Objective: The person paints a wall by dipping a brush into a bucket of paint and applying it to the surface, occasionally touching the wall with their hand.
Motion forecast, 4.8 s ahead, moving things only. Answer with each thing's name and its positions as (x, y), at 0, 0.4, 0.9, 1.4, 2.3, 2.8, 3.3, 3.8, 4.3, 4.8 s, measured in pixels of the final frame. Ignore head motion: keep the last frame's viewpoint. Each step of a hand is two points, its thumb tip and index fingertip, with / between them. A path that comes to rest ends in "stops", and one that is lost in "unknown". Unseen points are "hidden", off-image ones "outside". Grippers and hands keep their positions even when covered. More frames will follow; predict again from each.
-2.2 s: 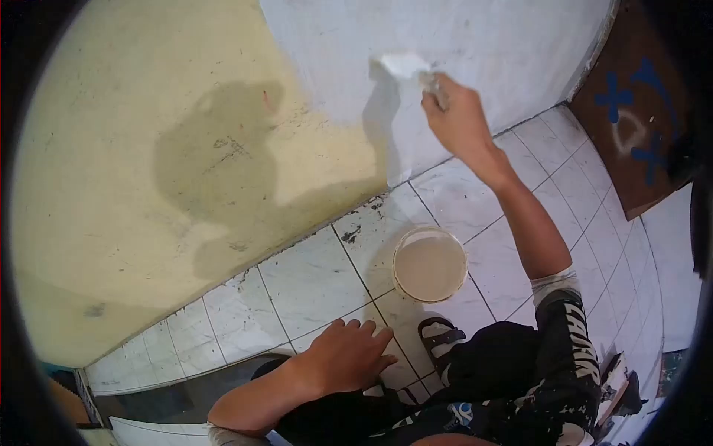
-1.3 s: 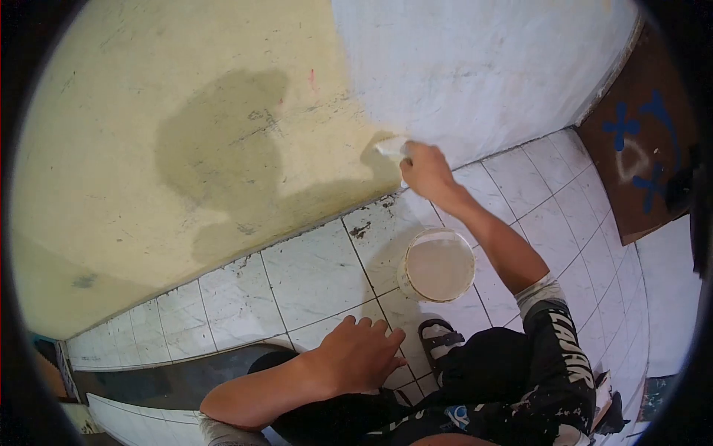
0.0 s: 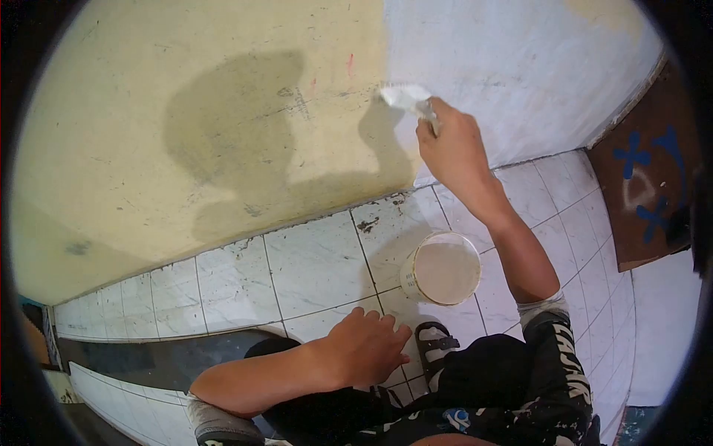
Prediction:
white paint brush: (413, 100) (397, 117) (400, 165) (458, 98) (461, 120) (439, 136) (469, 246) (442, 263) (452, 198) (437, 189)
left hand: (404, 360)/(397, 337) (401, 353)/(389, 331) (404, 362)/(394, 339) (406, 348)/(395, 327) (410, 360)/(400, 334) (407, 356)/(397, 329) (407, 352)/(396, 328) (409, 349)/(400, 324) (385, 355)/(370, 333) (355, 368)/(334, 354)
right hand: (426, 124)/(427, 117) (401, 156)/(405, 132) (410, 181)/(412, 172) (463, 137)/(468, 114) (470, 139)/(472, 131) (447, 168)/(447, 151) (494, 251)/(490, 238) (462, 264)/(455, 257) (461, 208)/(460, 211) (442, 197)/(440, 202)

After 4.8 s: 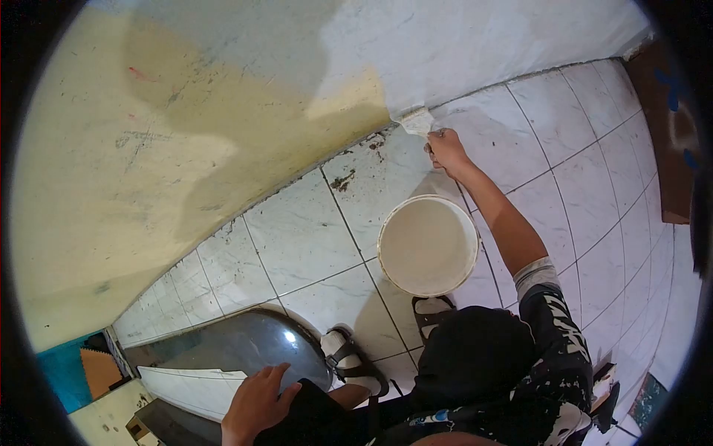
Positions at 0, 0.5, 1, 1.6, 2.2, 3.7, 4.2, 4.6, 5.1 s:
white paint brush: (420, 124) (426, 128) (413, 108) (433, 119) (454, 102) (323, 315) (340, 286) stops
left hand: (298, 386)/(285, 366) (308, 371)/(295, 349) (306, 383)/(292, 360) (321, 395)/(299, 362) (306, 417)/(287, 381) (217, 398)/(218, 374) (213, 400)/(209, 374) (216, 407)/(210, 379) (214, 408)/(207, 380)
right hand: (428, 134)/(428, 141) (442, 139)/(441, 147) (425, 119)/(427, 129) (442, 128)/(442, 135) (477, 130)/(480, 130) (333, 331)/(339, 312) (360, 300)/(349, 287) (360, 296)/(355, 291) (356, 301)/(354, 298)

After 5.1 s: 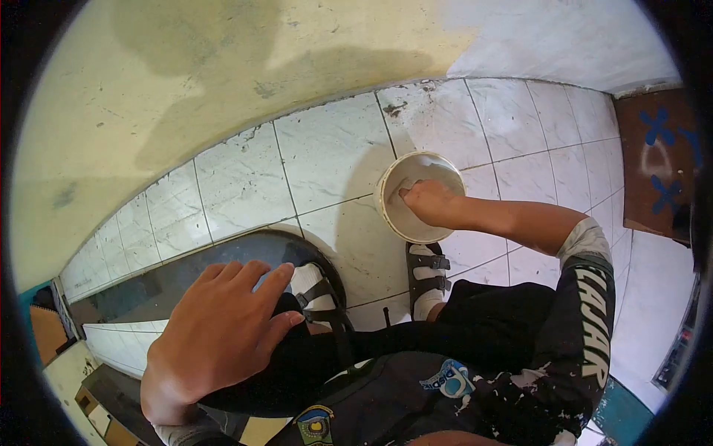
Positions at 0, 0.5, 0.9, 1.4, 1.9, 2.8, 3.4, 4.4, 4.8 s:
white paint brush: (401, 190) (412, 195) (408, 197) (410, 200) (421, 199) (457, 185) (453, 94) (461, 71) (464, 88)
left hand: (295, 321)/(286, 270) (297, 322)/(286, 272) (303, 321)/(293, 270) (299, 319)/(289, 270) (299, 316)/(288, 273) (309, 306)/(290, 264) (301, 272)/(279, 243) (289, 269)/(273, 239) (295, 265)/(276, 238)
right hand: (420, 206)/(415, 205) (428, 194)/(428, 187) (423, 199)/(430, 197) (429, 207)/(431, 200) (444, 200)/(448, 197) (488, 199)/(485, 181) (459, 108)/(459, 113) (467, 87)/(467, 92) (470, 101)/(470, 106)

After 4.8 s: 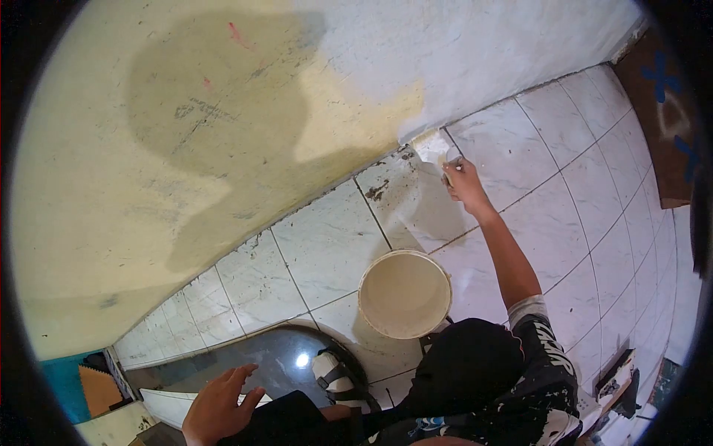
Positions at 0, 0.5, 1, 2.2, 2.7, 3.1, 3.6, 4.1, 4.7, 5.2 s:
white paint brush: (435, 152) (432, 150) (428, 160) (422, 150) (432, 80) (422, 117) (422, 114) (412, 18) (424, 133) outside
left hand: (264, 391)/(254, 369) (262, 394)/(252, 371) (263, 395)/(254, 372) (263, 395)/(254, 371) (270, 391)/(259, 366) (271, 396)/(260, 372) (273, 411)/(260, 384) (275, 409)/(259, 381) (275, 416)/(260, 389) (279, 408)/(264, 380)
right hand: (443, 165)/(446, 170) (436, 161)/(440, 166) (431, 173)/(434, 178) (429, 160)/(432, 164) (454, 108)/(458, 119) (434, 138)/(437, 145) (433, 126)/(437, 132) (444, 54)/(452, 71) (433, 144)/(437, 149) (489, 31)/(486, 43)

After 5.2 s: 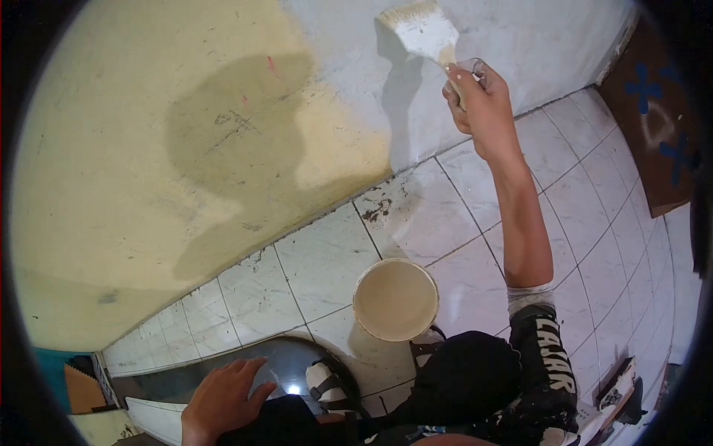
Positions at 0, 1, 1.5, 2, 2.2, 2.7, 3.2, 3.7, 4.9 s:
white paint brush: (431, 39) (411, 89) (398, 164) (390, 129) (380, 77) (405, 167) (442, 102) (428, 148) (419, 178)
left hand: (274, 386)/(261, 362) (268, 385)/(256, 361) (265, 384)/(255, 361) (270, 385)/(258, 361) (273, 380)/(262, 356) (273, 378)/(262, 354) (274, 379)/(262, 354) (273, 372)/(264, 348) (270, 373)/(262, 350)
right hand: (450, 68)/(450, 77) (427, 108)/(432, 120) (405, 177)/(408, 182) (401, 145)/(407, 151) (398, 101)/(405, 113) (415, 179)/(418, 184) (457, 119)/(458, 127) (438, 164)/(441, 169) (425, 188)/(428, 193)

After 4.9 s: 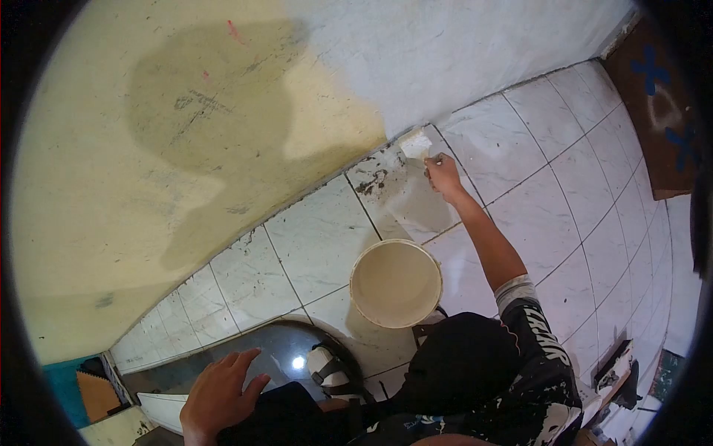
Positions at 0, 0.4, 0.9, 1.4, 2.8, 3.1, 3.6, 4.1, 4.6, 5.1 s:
white paint brush: (418, 147) (401, 138) (393, 111) (410, 147) (394, 280) (392, 281) (398, 281) stops
left hand: (266, 379)/(256, 354) (263, 382)/(251, 356) (264, 382)/(252, 356) (281, 408)/(270, 379) (280, 390)/(281, 361) (283, 387)/(282, 358) (286, 384)/(285, 353) (269, 384)/(264, 355) (261, 389)/(255, 364) (251, 389)/(244, 365)
right hand: (424, 158)/(428, 164) (407, 149)/(411, 155) (403, 135)/(407, 142) (436, 161)/(440, 146) (405, 300)/(403, 291) (409, 302)/(400, 290) (422, 308)/(407, 292) (440, 145)/(454, 129) (331, 226)/(323, 212) (412, 143)/(439, 126)

